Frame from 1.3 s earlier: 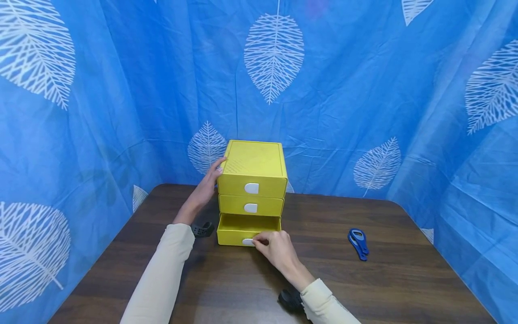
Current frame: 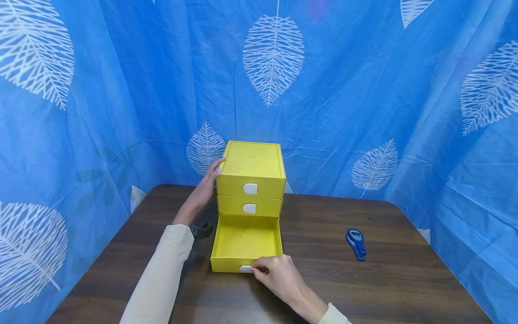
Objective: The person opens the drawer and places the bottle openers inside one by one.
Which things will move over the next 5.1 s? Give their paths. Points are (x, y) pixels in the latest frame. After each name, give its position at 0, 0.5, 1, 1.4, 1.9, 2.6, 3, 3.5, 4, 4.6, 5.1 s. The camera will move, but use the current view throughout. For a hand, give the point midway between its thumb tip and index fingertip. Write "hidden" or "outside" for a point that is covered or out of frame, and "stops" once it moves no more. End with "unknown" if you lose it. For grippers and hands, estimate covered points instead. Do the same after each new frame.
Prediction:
blue bottle opener: (356, 241) (356, 241) (356, 241) (356, 241) (356, 241) (356, 241) (356, 241) (358, 241) (358, 237) (352, 227) (344, 219)
right hand: (253, 271) (251, 280) (255, 269) (285, 234) (326, 211) (360, 213) (363, 227) (362, 235) (361, 232) (354, 221) (345, 213)

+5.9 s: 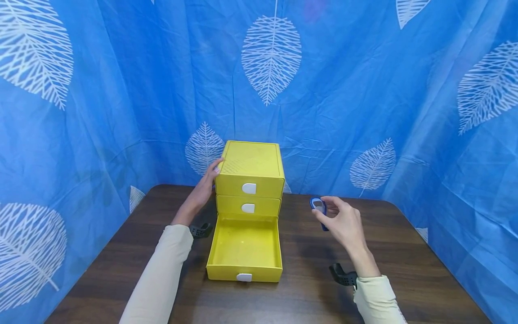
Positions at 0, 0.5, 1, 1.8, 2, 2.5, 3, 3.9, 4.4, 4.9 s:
blue bottle opener: (321, 212) (297, 213) (273, 221) (245, 238) (242, 240) (239, 255) stops
right hand: (320, 206) (295, 209) (271, 219) (241, 234) (238, 237) (237, 238) (244, 230) (268, 222) (287, 222) (307, 223)

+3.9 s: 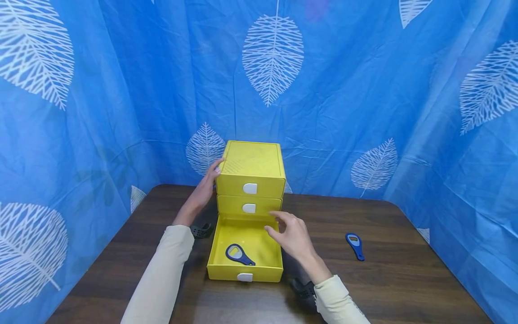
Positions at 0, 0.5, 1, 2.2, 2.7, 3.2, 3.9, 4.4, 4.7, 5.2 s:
blue bottle opener: (355, 246) (355, 246) (355, 246) (355, 246) (355, 246) (356, 244) (351, 234) (339, 225) (328, 224) (308, 226)
right hand: (269, 222) (288, 222) (309, 223) (352, 226) (356, 233) (356, 238) (350, 227) (337, 217) (325, 215) (303, 219)

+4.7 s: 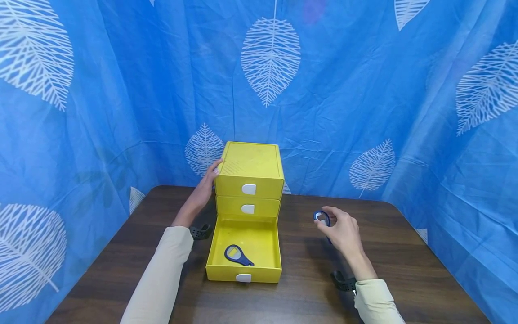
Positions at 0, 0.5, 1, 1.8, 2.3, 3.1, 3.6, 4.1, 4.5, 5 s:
blue bottle opener: (325, 224) (305, 226) (282, 234) (261, 243) (263, 245) (265, 250) stops
right hand: (323, 215) (301, 220) (277, 228) (256, 239) (257, 239) (255, 236) (255, 250) (254, 271) (252, 280) (251, 278)

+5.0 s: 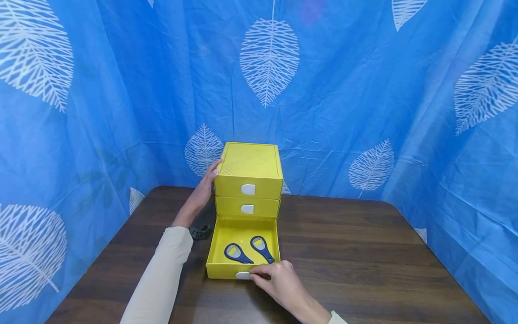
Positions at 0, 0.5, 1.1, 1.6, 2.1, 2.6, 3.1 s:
yellow plastic drawer with white handle: (244, 254) (244, 253) (245, 248) (245, 243) (245, 237) (246, 230) (245, 225)
right hand: (250, 277) (251, 276) (252, 267) (253, 256) (252, 244) (253, 233) (253, 226)

